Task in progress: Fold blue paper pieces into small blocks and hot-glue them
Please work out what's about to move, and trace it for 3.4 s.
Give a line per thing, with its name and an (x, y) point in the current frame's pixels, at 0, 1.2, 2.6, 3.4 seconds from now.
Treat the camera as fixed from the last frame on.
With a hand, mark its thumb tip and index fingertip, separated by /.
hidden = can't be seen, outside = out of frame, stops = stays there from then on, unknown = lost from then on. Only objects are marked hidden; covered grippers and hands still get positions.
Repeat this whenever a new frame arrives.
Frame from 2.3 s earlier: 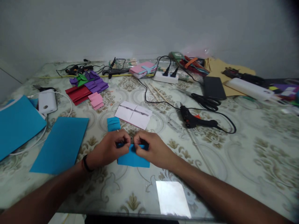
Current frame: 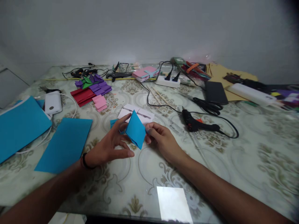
small blue paper sheet: (136, 129) (127, 131) (134, 131) (129, 137)
left hand: (136, 153)/(130, 115) (133, 135)/(131, 138) (127, 133)/(124, 137) (127, 134)/(120, 139)
right hand: (145, 127)/(146, 133) (142, 129)/(144, 136) (140, 131)/(145, 139) (154, 123)/(158, 133)

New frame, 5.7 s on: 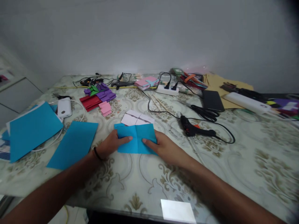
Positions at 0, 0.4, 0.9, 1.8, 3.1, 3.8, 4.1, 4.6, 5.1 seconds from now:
small blue paper sheet: (136, 139) (139, 145) (141, 143) (140, 154) (140, 153) (141, 156) (140, 155) (141, 159) (139, 160)
left hand: (133, 139)/(131, 135) (134, 142)/(136, 139) (133, 149)/(137, 137) (133, 147)/(138, 148) (134, 145)/(138, 144) (135, 146)/(137, 147) (135, 148)/(137, 148) (134, 147)/(135, 149) (134, 146)/(133, 149)
right hand: (142, 139)/(139, 139) (147, 142)/(142, 140) (160, 144)/(145, 139) (145, 148)/(139, 152) (146, 149)/(138, 151) (145, 150)/(138, 152) (145, 152)/(137, 151) (145, 148)/(140, 157) (148, 154)/(155, 165)

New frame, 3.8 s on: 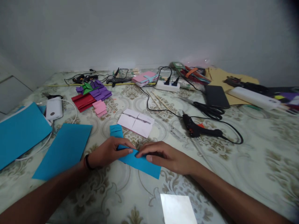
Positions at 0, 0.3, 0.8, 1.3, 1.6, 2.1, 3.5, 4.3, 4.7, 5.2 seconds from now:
small blue paper sheet: (140, 162) (139, 162) (139, 167) (138, 168) (136, 166) (135, 167) (139, 142) (128, 146) (126, 146) (127, 149)
left hand: (133, 150)/(135, 151) (133, 153)/(135, 152) (132, 151)/(133, 154) (132, 151)/(131, 154) (131, 154)/(133, 154) (132, 157)/(130, 161) (133, 156)/(129, 158) (132, 156)/(128, 153) (129, 144)/(125, 149) (131, 146)/(127, 150)
right hand: (145, 157)/(136, 159) (145, 160)/(135, 158) (144, 155)/(139, 164) (147, 162)/(156, 174) (148, 156)/(154, 168) (145, 148)/(147, 161) (153, 133)/(149, 139) (142, 154)/(145, 157) (142, 151)/(144, 156) (142, 151)/(143, 153)

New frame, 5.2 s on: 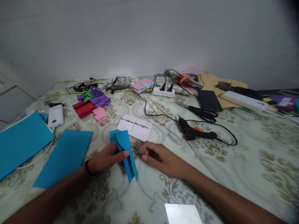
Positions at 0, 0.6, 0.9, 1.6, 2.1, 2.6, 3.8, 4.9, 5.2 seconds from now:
small blue paper sheet: (127, 155) (128, 154) (125, 153) (121, 165) (127, 169) (125, 174) (136, 132) (135, 139) (136, 141)
left hand: (130, 152)/(127, 155) (133, 153)/(129, 160) (131, 149)/(128, 153) (132, 157)/(130, 159) (132, 161)/(134, 151) (132, 166)/(132, 163) (128, 145)/(125, 133) (125, 142)/(128, 143) (130, 153)/(131, 147)
right hand: (141, 156)/(142, 158) (141, 171)/(127, 154) (142, 171)/(128, 153) (142, 167)/(130, 156) (144, 162)/(133, 147) (142, 167)/(137, 166) (148, 140)/(143, 136) (142, 153)/(137, 143) (143, 156)/(137, 147)

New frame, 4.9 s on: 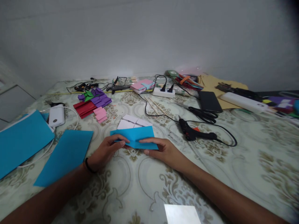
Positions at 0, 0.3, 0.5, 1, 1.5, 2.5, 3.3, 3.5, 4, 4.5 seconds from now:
small blue paper sheet: (135, 138) (136, 141) (136, 141) (137, 140) (137, 139) (138, 138) (139, 139) (141, 142) (139, 156) (143, 175)
left hand: (126, 142)/(128, 143) (130, 152)/(131, 147) (130, 151)/(132, 146) (130, 151)/(132, 148) (129, 148)/(131, 144) (130, 146)/(132, 148) (134, 152)/(131, 129) (135, 155)/(134, 139) (135, 159)/(137, 156) (137, 163)/(140, 158)
right hand: (143, 152)/(138, 143) (143, 155)/(138, 146) (143, 155)/(138, 146) (143, 156)/(138, 146) (144, 153)/(138, 148) (146, 140)/(146, 150) (146, 145)/(148, 128) (146, 146)/(153, 123) (141, 150)/(138, 152) (140, 168)/(140, 168)

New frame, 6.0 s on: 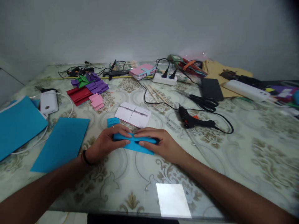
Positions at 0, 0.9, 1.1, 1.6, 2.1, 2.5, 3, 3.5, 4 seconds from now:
left hand: (129, 142)/(130, 138) (129, 142)/(134, 139) (129, 141)/(134, 138) (128, 139)/(132, 136) (129, 137)/(130, 135) (129, 138)/(130, 129) (129, 138)/(129, 132) (130, 141)/(132, 137) (130, 141)/(132, 137)
right hand: (138, 143)/(132, 138) (139, 142)/(134, 137) (139, 142)/(133, 137) (144, 139)/(134, 136) (143, 139)/(135, 135) (140, 139)/(136, 132) (141, 139)/(136, 133) (139, 140)/(134, 135) (139, 139)/(134, 137)

